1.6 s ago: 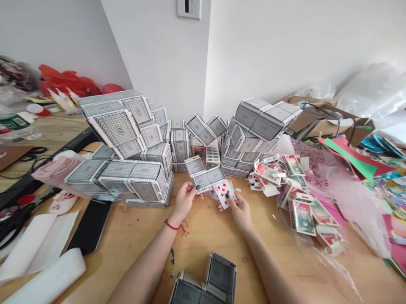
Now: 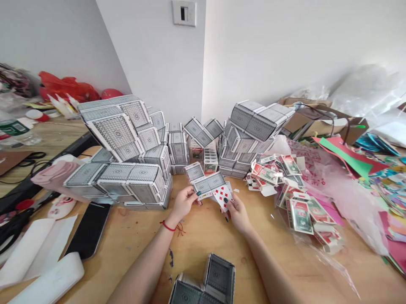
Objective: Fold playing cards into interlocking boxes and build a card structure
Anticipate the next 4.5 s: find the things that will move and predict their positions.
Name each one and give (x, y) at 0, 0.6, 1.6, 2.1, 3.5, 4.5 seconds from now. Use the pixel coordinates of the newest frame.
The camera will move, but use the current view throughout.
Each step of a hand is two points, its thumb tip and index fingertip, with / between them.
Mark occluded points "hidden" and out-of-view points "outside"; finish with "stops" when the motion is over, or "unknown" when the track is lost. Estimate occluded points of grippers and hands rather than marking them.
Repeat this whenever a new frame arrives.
flat L-shaped panel of folded cards: (205, 180) (211, 188) (212, 220) (213, 221) (207, 219) (208, 222)
red diamonds playing card: (223, 195) (227, 197) (224, 201) (223, 201) (211, 201) (215, 204)
left hand: (200, 192)/(202, 192) (209, 204)/(209, 205) (210, 206)/(214, 205) (211, 207)/(214, 205) (210, 199)/(209, 202) (208, 203)/(208, 205)
right hand: (226, 200)/(225, 201) (229, 196)/(230, 198) (228, 195)/(227, 201) (225, 197)/(224, 204) (214, 208)/(214, 191) (218, 204)/(217, 202)

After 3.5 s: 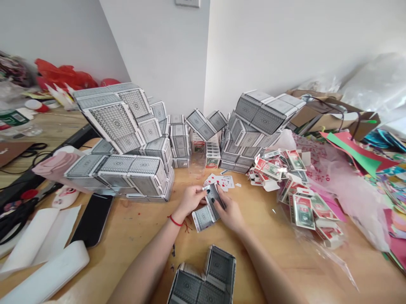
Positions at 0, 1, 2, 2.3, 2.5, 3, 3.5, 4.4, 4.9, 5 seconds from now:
flat L-shaped panel of folded cards: (208, 212) (209, 215) (213, 214) (211, 215) (210, 216) (213, 217) (217, 200) (212, 183) (210, 178) (210, 179)
red diamonds playing card: (213, 194) (216, 198) (217, 195) (217, 198) (217, 200) (216, 201) (207, 188) (197, 180) hidden hidden
left hand: (211, 193)/(210, 195) (210, 196)/(209, 198) (212, 196)/(213, 197) (212, 198)/(212, 201) (214, 199)/(215, 200) (215, 200)/(215, 202) (208, 194)/(206, 182) (200, 185)/(193, 175) (196, 182)/(191, 179) (196, 182)/(192, 175)
right hand: (216, 202)/(215, 185) (220, 198)/(218, 196) (225, 194)/(222, 198) (220, 205)/(219, 200) (219, 203)/(222, 202) (221, 194)/(226, 203) (225, 190)/(224, 187) (229, 191)/(230, 197) (220, 201)/(223, 206) (220, 200)/(223, 205)

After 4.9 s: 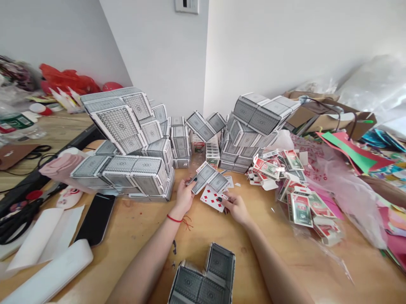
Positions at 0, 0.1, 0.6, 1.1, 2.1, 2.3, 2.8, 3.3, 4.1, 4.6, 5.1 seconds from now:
red diamonds playing card: (213, 198) (213, 199) (213, 200) (214, 197) (214, 196) (214, 196) (213, 195) (212, 199) (217, 195) (217, 193) (220, 193)
left hand: (196, 182)/(192, 178) (197, 182)/(192, 175) (198, 182)/(198, 174) (199, 182)/(197, 173) (200, 184)/(198, 173) (200, 184)/(198, 173) (198, 183)/(197, 174) (203, 185)/(200, 177) (204, 186)/(205, 179) (202, 182)/(206, 183) (205, 185)/(205, 178)
right hand: (220, 200)/(223, 204) (220, 199)/(222, 204) (219, 201)/(224, 205) (220, 199)/(222, 202) (221, 195)/(219, 197) (221, 197)/(220, 199) (218, 197)/(217, 199) (216, 197)/(218, 206) (219, 195)/(220, 198) (222, 194)/(223, 200) (222, 193)/(224, 196)

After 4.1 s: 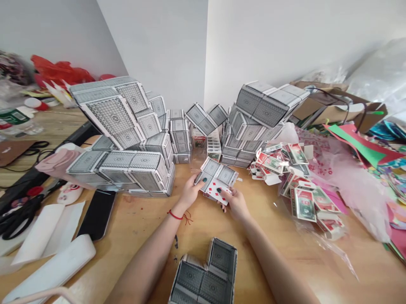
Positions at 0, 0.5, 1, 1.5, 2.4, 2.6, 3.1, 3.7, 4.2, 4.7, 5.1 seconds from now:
flat L-shaped panel of folded cards: (216, 174) (215, 172) (218, 173) (221, 175) (221, 176) (220, 176) (222, 177) (221, 176) (219, 173) (226, 181) (226, 181)
left hand: (205, 181)/(206, 174) (202, 177)/(207, 178) (206, 181)/(206, 173) (209, 184)/(210, 175) (208, 183)/(210, 176) (206, 183)/(205, 172) (208, 186)/(207, 174) (205, 182)/(207, 174) (206, 182)/(206, 179) (213, 195)/(215, 182) (218, 197)/(213, 183)

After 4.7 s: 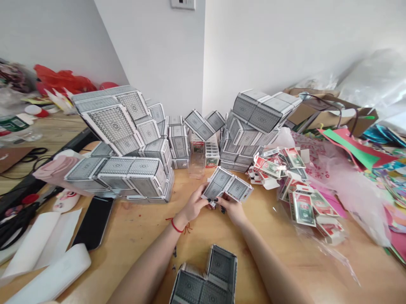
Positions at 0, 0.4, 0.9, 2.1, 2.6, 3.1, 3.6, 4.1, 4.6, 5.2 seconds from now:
flat L-shaped panel of folded cards: (225, 186) (224, 186) (225, 187) (221, 179) (214, 174) (204, 187) (222, 205) (220, 190) (215, 196) (214, 203)
L-shaped open box of cards: (207, 280) (207, 280) (207, 280) (207, 280) (206, 291) (213, 222) (197, 211) stops
left hand: (212, 200)/(214, 187) (217, 202)/(212, 188) (218, 199)/(213, 187) (215, 194)/(211, 186) (211, 191)/(207, 184) (184, 195)/(187, 190) (216, 226)/(228, 243) (190, 197)/(198, 205) (193, 208)/(190, 190) (191, 223)/(189, 205)
right hand: (215, 199)/(217, 202) (219, 198)/(218, 196) (219, 194)/(221, 189) (222, 192)/(219, 194) (232, 258)/(216, 249) (228, 193)/(223, 194) (234, 200)/(237, 178) (235, 196)/(240, 176) (230, 206)/(237, 178) (224, 217)/(231, 186)

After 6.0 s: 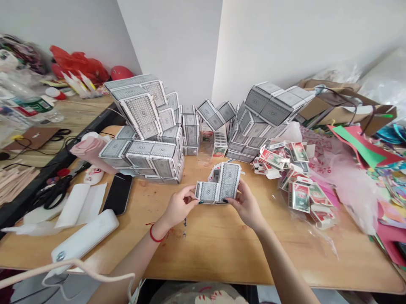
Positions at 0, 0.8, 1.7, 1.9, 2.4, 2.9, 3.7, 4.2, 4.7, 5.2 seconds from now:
L-shaped open box of cards: (215, 184) (215, 184) (215, 184) (215, 184) (215, 184) (215, 184) (215, 184) (215, 184) (211, 176) (213, 174)
left hand: (199, 201)/(198, 188) (201, 205)/(197, 205) (199, 199)/(195, 201) (198, 199)/(193, 201) (198, 198)/(196, 200) (197, 195)/(197, 194) (198, 194)/(195, 196) (203, 200)/(197, 176) (211, 200)/(206, 182) (210, 197)/(211, 179)
right hand: (227, 199)/(233, 177) (229, 201)/(228, 193) (226, 196)/(228, 193) (227, 195)/(228, 190) (227, 196)/(226, 190) (231, 196)/(227, 194) (229, 195)/(226, 194) (227, 193)/(224, 193) (215, 194)/(245, 175) (215, 194)/(241, 174)

